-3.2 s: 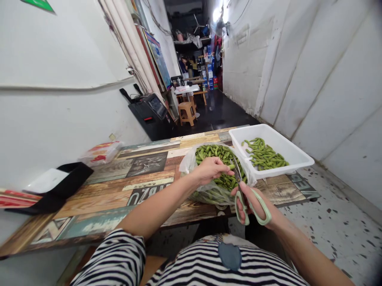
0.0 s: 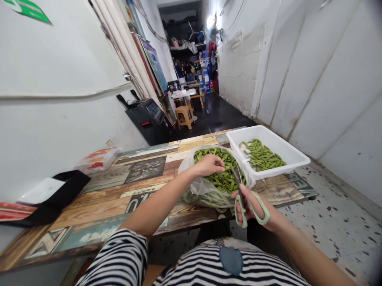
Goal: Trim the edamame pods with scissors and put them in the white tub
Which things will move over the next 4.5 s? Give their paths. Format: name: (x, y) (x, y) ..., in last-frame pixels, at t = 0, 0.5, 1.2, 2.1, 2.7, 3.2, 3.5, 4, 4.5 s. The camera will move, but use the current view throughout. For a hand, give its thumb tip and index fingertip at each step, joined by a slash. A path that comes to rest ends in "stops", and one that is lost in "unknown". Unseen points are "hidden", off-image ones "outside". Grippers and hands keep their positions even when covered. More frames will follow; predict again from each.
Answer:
scissors with pale green handles: (243, 195) (241, 196) (242, 195) (245, 199) (246, 203) (246, 197) stops
green edamame pod: hidden hidden hidden hidden hidden (221, 164) (228, 172) (226, 168) (218, 167)

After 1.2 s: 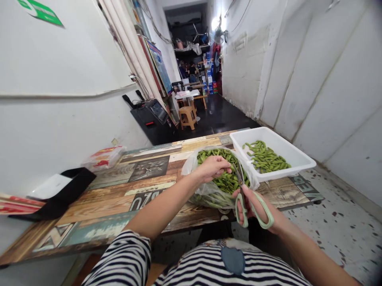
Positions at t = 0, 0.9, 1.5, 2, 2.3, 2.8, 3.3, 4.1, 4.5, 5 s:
scissors with pale green handles: (245, 196) (248, 200) (250, 205) (249, 198) (247, 197) (246, 198) (246, 199) (247, 197) (247, 195) (247, 199)
green edamame pod: hidden hidden hidden (224, 164) (231, 173) (230, 169) (221, 168) hidden hidden hidden
right hand: (241, 185)/(234, 195) (244, 188)/(239, 201) (244, 193)/(237, 205) (242, 188)/(237, 199) (238, 187)/(236, 199) (240, 186)/(235, 199) (239, 185)/(235, 199) (242, 185)/(237, 198) (240, 184)/(237, 195) (236, 186)/(238, 200)

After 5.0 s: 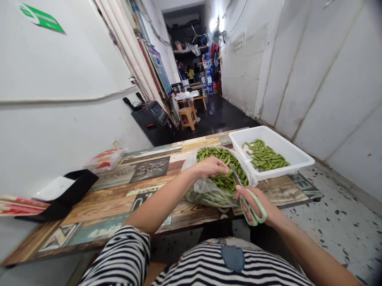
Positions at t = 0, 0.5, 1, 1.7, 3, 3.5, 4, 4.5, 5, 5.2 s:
green edamame pod: hidden hidden hidden hidden (227, 173) (226, 164) (226, 170) hidden hidden hidden
left hand: (233, 174)/(230, 173) (231, 164)/(226, 161) (229, 171)/(227, 174) unknown
right hand: (235, 185)/(237, 198) (237, 182)/(233, 196) (235, 184)/(234, 199) (244, 189)/(239, 203) (232, 193)/(240, 204) (241, 186)/(235, 199) (234, 183)/(231, 197) (246, 185)/(239, 196) (238, 186)/(237, 199) (237, 186)/(237, 199)

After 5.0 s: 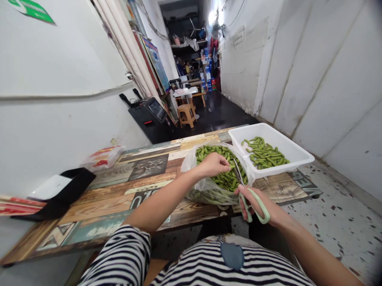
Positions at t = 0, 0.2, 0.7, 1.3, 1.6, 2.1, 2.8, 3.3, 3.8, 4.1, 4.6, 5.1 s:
scissors with pale green handles: (247, 193) (246, 194) (244, 191) (244, 198) (245, 200) (254, 204) (242, 192) (243, 193) (244, 194) (245, 200) (245, 195) (242, 192)
left hand: (231, 170)/(229, 169) (231, 171)/(229, 170) (232, 163)/(229, 165) (230, 164)/(226, 165) (245, 148)/(249, 141) (216, 152)/(222, 152) (231, 172)/(226, 175) (228, 164)/(223, 162) (231, 169)/(226, 169) (241, 147)/(247, 137) (223, 157)/(225, 156) (234, 168)/(228, 167)
right hand: (238, 184)/(236, 197) (236, 184)/(236, 196) (240, 181)/(233, 194) (237, 182)/(231, 196) (240, 185)/(231, 201) (251, 186)/(237, 202) (232, 186)/(235, 199) (237, 182)/(232, 195) (237, 180)/(233, 195) (240, 186)/(231, 201) (240, 183)/(233, 196) (233, 181)/(232, 194)

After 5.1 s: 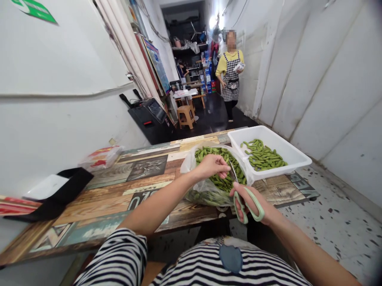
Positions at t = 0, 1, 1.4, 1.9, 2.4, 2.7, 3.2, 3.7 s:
left hand: (233, 169)/(227, 168) (234, 168)/(228, 170) (225, 157)/(224, 158) (224, 166)/(226, 166) (229, 170)/(228, 168) (229, 174)/(228, 173) (231, 168)/(229, 169) (224, 160)/(223, 159)
right hand: (232, 182)/(231, 195) (234, 182)/(232, 195) (243, 182)/(235, 195) (241, 183)/(233, 195) (236, 183)/(234, 195) (233, 185)/(234, 199) (238, 183)/(231, 194) (243, 181)/(237, 194)

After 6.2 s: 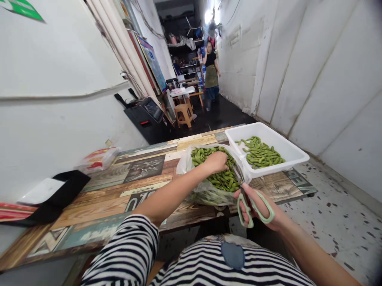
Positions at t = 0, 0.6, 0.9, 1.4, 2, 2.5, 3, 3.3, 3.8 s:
scissors with pale green handles: (247, 196) (237, 191) (237, 191) (238, 193) (241, 197) (239, 200) (250, 197) (247, 201) (240, 196)
left hand: (228, 170)/(225, 165) (226, 164)/(224, 166) (227, 167)/(225, 172) (221, 164)/(215, 160) (225, 171)/(223, 173) (226, 172)/(221, 177) (231, 165)/(233, 165) (228, 168)/(229, 170) (228, 169)/(225, 174)
right hand: (240, 183)/(235, 197) (232, 179)/(227, 193) (229, 181)/(229, 194) (233, 182)/(228, 195) (233, 188)/(230, 200) (229, 189)/(231, 202) (245, 184)/(238, 197) (242, 188)/(236, 200) (233, 185)/(231, 197)

